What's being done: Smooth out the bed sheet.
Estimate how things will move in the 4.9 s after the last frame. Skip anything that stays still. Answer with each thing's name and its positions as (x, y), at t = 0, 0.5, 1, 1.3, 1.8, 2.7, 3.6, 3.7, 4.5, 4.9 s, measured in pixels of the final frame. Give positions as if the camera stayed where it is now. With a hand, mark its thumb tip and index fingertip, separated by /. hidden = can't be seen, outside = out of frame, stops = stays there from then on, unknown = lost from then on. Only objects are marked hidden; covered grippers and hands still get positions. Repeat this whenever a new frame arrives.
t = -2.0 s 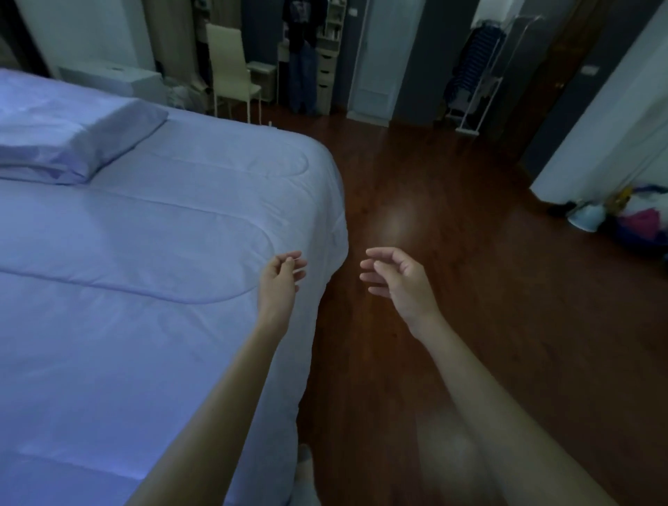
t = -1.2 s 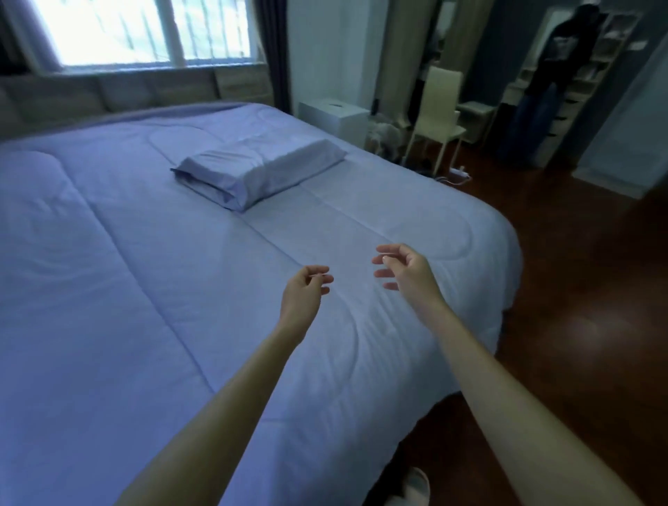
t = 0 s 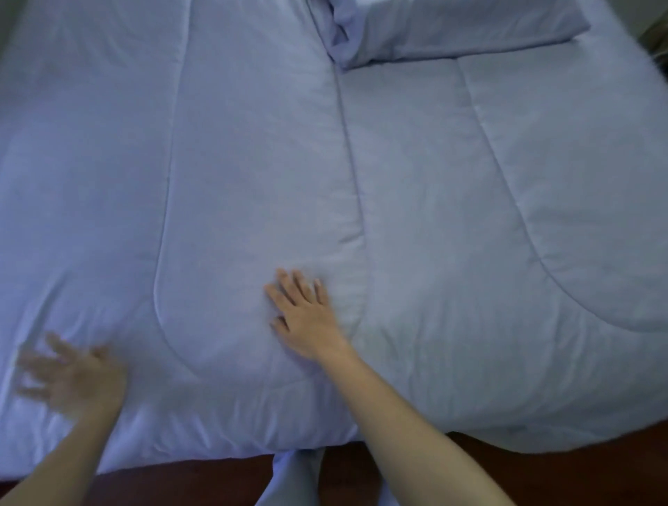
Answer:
left hand: (102, 350)/(67, 348) (486, 277)/(476, 253) (479, 258)/(457, 236) (443, 269)/(409, 250) (476, 307)/(437, 283) outside outside outside outside outside
right hand: (281, 320)/(279, 288) (573, 299)/(573, 279) (594, 238)/(589, 225) (551, 228)/(545, 207) (643, 304)/outside outside outside outside outside outside

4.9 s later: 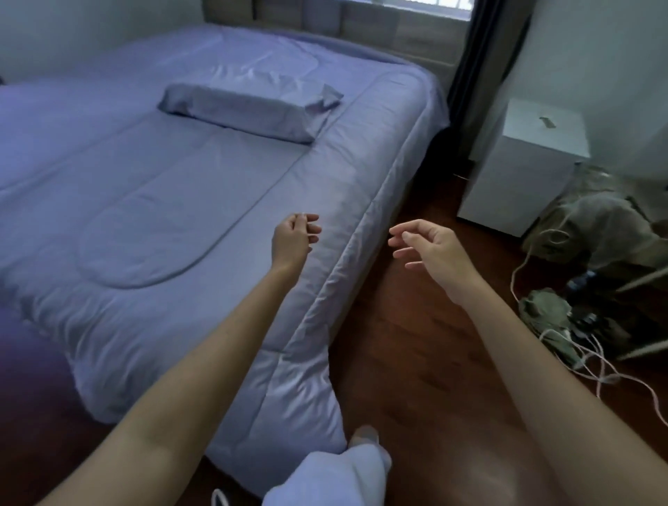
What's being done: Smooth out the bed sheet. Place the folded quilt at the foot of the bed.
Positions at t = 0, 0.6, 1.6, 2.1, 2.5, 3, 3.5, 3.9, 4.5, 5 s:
lavender pillow: (253, 100) (253, 100) (253, 100) (253, 100) (253, 100) (253, 100) (253, 100) (253, 100) (266, 101) (276, 93)
left hand: (300, 218)/(318, 220) (264, 175)/(269, 172) (201, 349)/(188, 375) (245, 282)/(228, 293) (323, 163)/(311, 163) (318, 167)/(293, 174) (314, 180)/(296, 187) (312, 135)/(308, 141) (293, 109)/(285, 124) (300, 84)/(295, 91)
right hand: (404, 234)/(389, 233) (319, 142)/(309, 140) (252, 225)/(243, 212) (272, 216)/(257, 212) (352, 156)/(345, 151) (346, 135)/(344, 131) (387, 141)/(386, 136) (373, 104)/(373, 109) (316, 85)/(316, 87) (322, 62)/(328, 61)

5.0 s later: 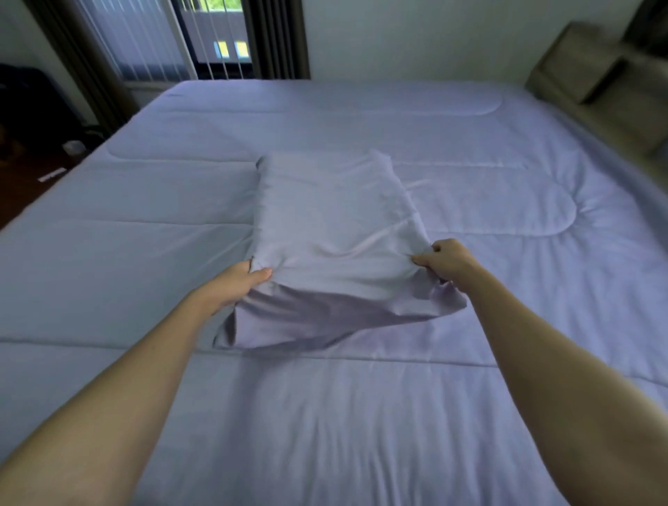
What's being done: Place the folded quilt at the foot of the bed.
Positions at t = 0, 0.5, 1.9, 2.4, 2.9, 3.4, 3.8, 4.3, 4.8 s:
lavender pillow: (334, 235) (343, 357) (348, 389) (348, 389) (345, 377) (339, 394) (396, 366) outside outside
left hand: (272, 267)/(274, 266) outside (322, 379)/(331, 350) (291, 238)/(287, 229) (238, 286)/(237, 278) (232, 369)/(267, 393) (305, 359)/(327, 368) outside outside
right hand: (414, 258)/(429, 266) outside (396, 300)/(407, 283) (315, 301)/(305, 281) (410, 270)/(413, 278) (416, 377)/(412, 382) (495, 343)/(485, 293) outside outside

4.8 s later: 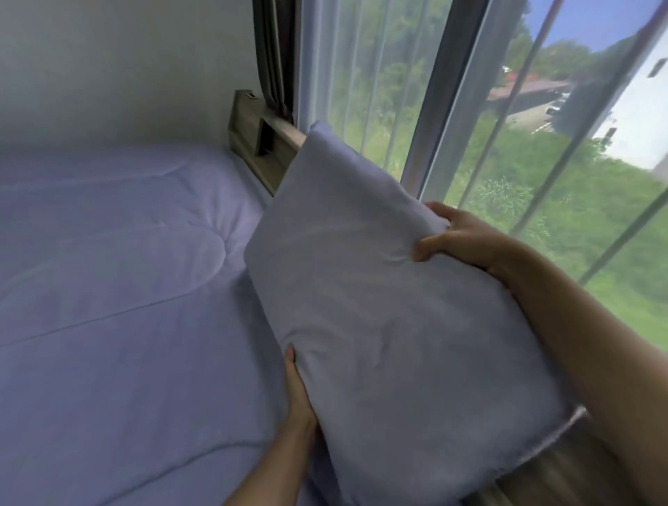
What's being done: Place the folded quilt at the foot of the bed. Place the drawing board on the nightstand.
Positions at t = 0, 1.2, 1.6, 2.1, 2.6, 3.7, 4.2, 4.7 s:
lavender pillow: (391, 323) (438, 450) stops
left hand: (296, 343)/(323, 347) outside unknown

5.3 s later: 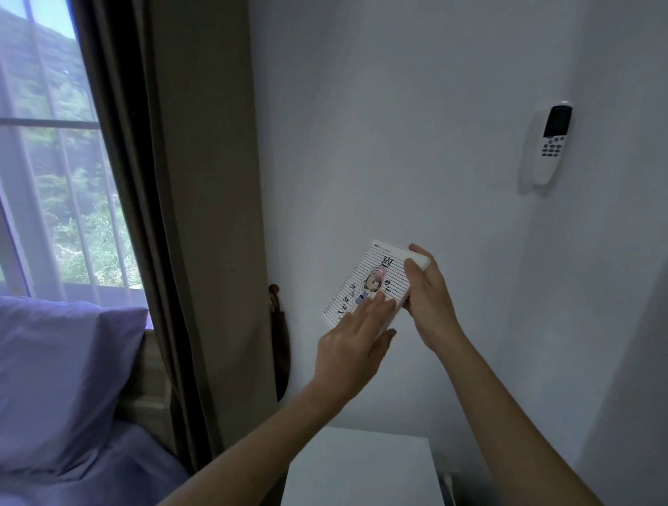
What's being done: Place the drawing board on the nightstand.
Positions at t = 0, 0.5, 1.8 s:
small white drawing board with cartoon girl: (374, 285) (391, 317) (350, 501)
left hand: (386, 327)/(386, 298) (377, 332)/(367, 259) outside/(315, 460)
right hand: (408, 261)/(406, 242) (418, 266)/(413, 246) outside/(373, 469)

